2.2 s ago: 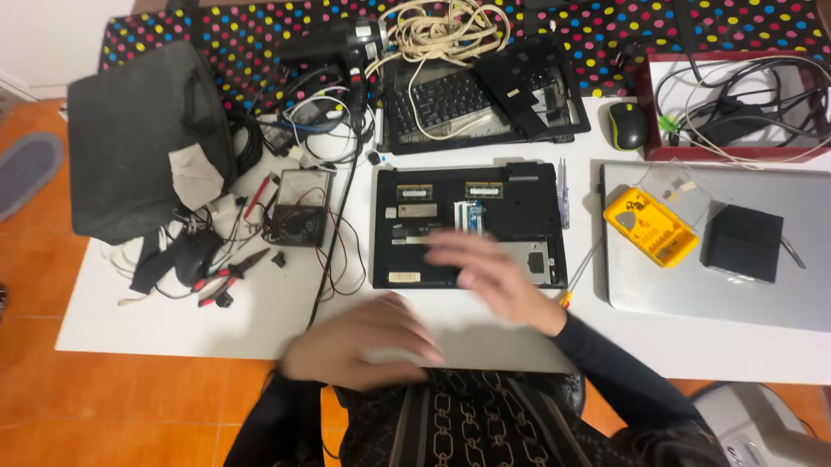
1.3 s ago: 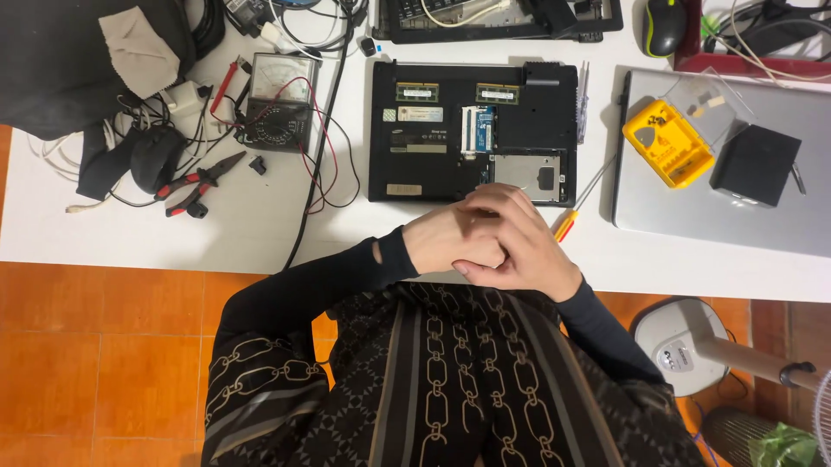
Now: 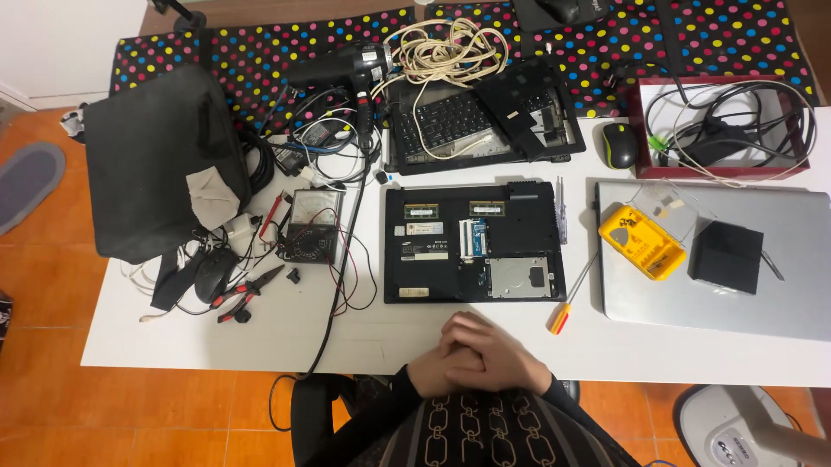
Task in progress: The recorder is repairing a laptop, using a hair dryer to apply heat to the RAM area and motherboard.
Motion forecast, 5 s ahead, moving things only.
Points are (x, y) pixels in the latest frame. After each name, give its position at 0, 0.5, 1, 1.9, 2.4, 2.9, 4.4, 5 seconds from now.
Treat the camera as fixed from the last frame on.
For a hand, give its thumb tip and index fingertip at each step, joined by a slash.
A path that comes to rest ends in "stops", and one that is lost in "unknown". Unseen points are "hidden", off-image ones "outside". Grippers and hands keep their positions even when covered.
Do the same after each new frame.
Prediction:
black hair dryer: (348, 66) (348, 66) (353, 65) (489, 66) (676, 186) (668, 214) (507, 169) (508, 173)
green RAM stick: (487, 209) (487, 209) (487, 209) (487, 209) (487, 209) (485, 189) (406, 156) (404, 157)
left hand: (482, 375)/(492, 378) (480, 355)/(486, 338) (446, 319)/(452, 303) (422, 325)/(415, 310) (481, 208)/(473, 188) (485, 194)/(476, 191) (400, 175)/(397, 157) (400, 179)/(395, 167)
right hand: (450, 377)/(453, 354) (454, 301)/(448, 282) (362, 94)/(385, 79) (481, 93)/(501, 57) (634, 267)/(656, 248) (635, 286)/(660, 264) (502, 230)/(522, 202) (499, 231)/(521, 207)

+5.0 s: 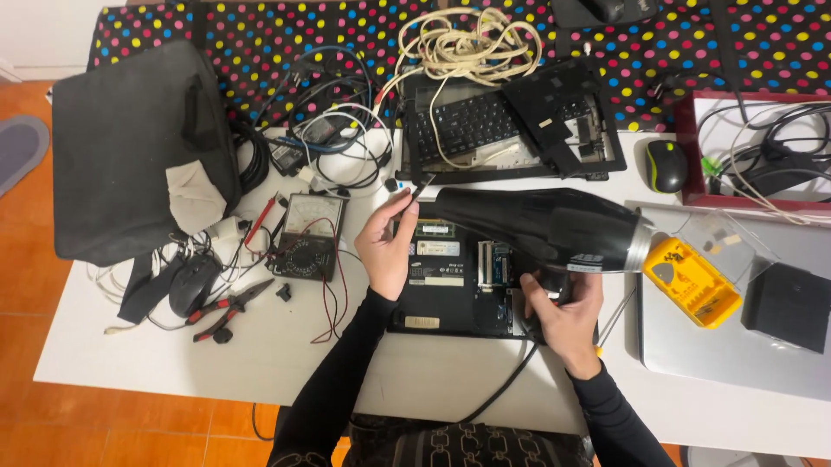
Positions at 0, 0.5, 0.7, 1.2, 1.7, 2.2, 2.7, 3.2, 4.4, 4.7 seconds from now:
black hair dryer: (552, 228) (565, 229) (555, 233) (548, 231) (546, 233) (555, 233) (565, 233) (550, 243) (537, 249) (532, 247)
green RAM stick: (421, 187) (423, 202) (423, 200) (416, 192) (416, 190) (419, 191) (423, 193) (419, 198) (425, 203) (417, 202)
left hand: (414, 211)/(409, 196) (419, 219)/(415, 216) (416, 220)/(414, 215) (411, 211)/(403, 210) (408, 207)/(403, 202) (414, 212)/(409, 200) (417, 212)/(408, 204) (421, 219)/(399, 203) (419, 225)/(406, 213) (408, 208)/(401, 202)
right hand: (527, 280)/(555, 254) (530, 281)/(558, 255) (528, 282)/(555, 260) (524, 284)/(546, 264) (522, 287)/(547, 262) (526, 285)/(553, 260) (528, 283)/(555, 261) (520, 289)/(536, 277) (513, 294)/(528, 280) (512, 294)/(521, 281)

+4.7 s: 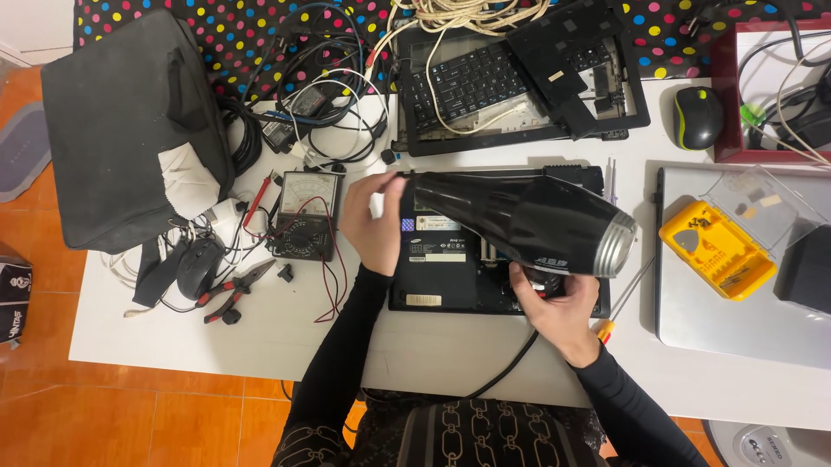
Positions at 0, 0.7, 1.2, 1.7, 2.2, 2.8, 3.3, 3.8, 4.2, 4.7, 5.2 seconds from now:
black hair dryer: (535, 218) (552, 203) (524, 214) (552, 200) (646, 171) (724, 158) (722, 160) (721, 164) (702, 162) (637, 172) (557, 200)
green RAM stick: (404, 176) (418, 164) (424, 169) (423, 175) (402, 155) (441, 96) (472, 77) (475, 90) stops
green RAM stick: (430, 203) (430, 203) (430, 203) (430, 203) (430, 203) (430, 203) (430, 203) (430, 203) (429, 198) (412, 169) (397, 164)
left hand: (399, 182)/(390, 175) (408, 185)/(405, 167) (415, 191)/(407, 164) (421, 193)/(411, 166) (401, 180)/(390, 162) (439, 117)/(425, 98) (463, 89)/(457, 67) (431, 190)/(423, 153) (421, 211)/(417, 193) (406, 182)/(398, 164) (405, 186)/(394, 155)
right hand: (513, 270)/(524, 255) (521, 259)/(548, 237) (505, 265)/(528, 244) (521, 252)/(551, 233) (579, 230)/(617, 218) (637, 204)/(666, 204) (638, 207)/(669, 208) (639, 210)/(668, 210) (621, 219)/(657, 214) (572, 242)/(609, 221) (524, 262)/(558, 230)

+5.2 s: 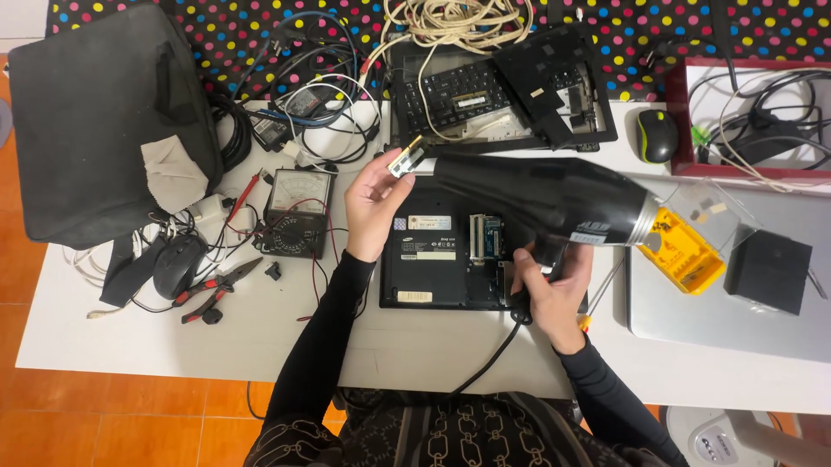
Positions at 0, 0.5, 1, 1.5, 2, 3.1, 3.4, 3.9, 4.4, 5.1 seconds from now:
black hair dryer: (552, 197) (536, 203) (535, 205) stops
green RAM stick: (408, 157) (408, 164) (414, 166) (417, 167) (417, 170) (407, 173) (408, 172) (413, 172) stops
right hand: (520, 254)/(552, 225) (509, 262)/(535, 235) (508, 260)/(532, 236) (508, 264)/(532, 236) stops

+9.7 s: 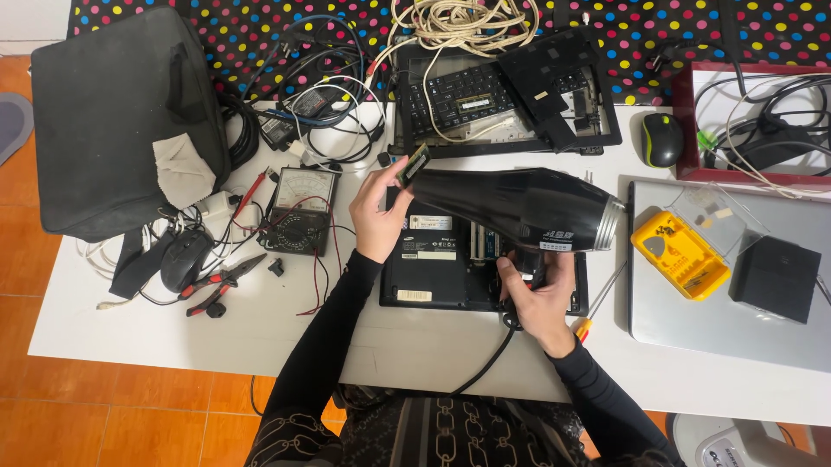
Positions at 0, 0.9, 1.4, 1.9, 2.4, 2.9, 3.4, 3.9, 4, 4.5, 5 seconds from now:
right hand: (504, 262)/(528, 238) (505, 261)/(530, 237) (503, 262)/(527, 238) (504, 262)/(528, 238) (499, 264)/(524, 243) (501, 263)/(525, 239) (504, 261)/(532, 240) (513, 255)/(545, 231) (512, 255)/(544, 231) (511, 254)/(542, 233) (503, 261)/(530, 240)

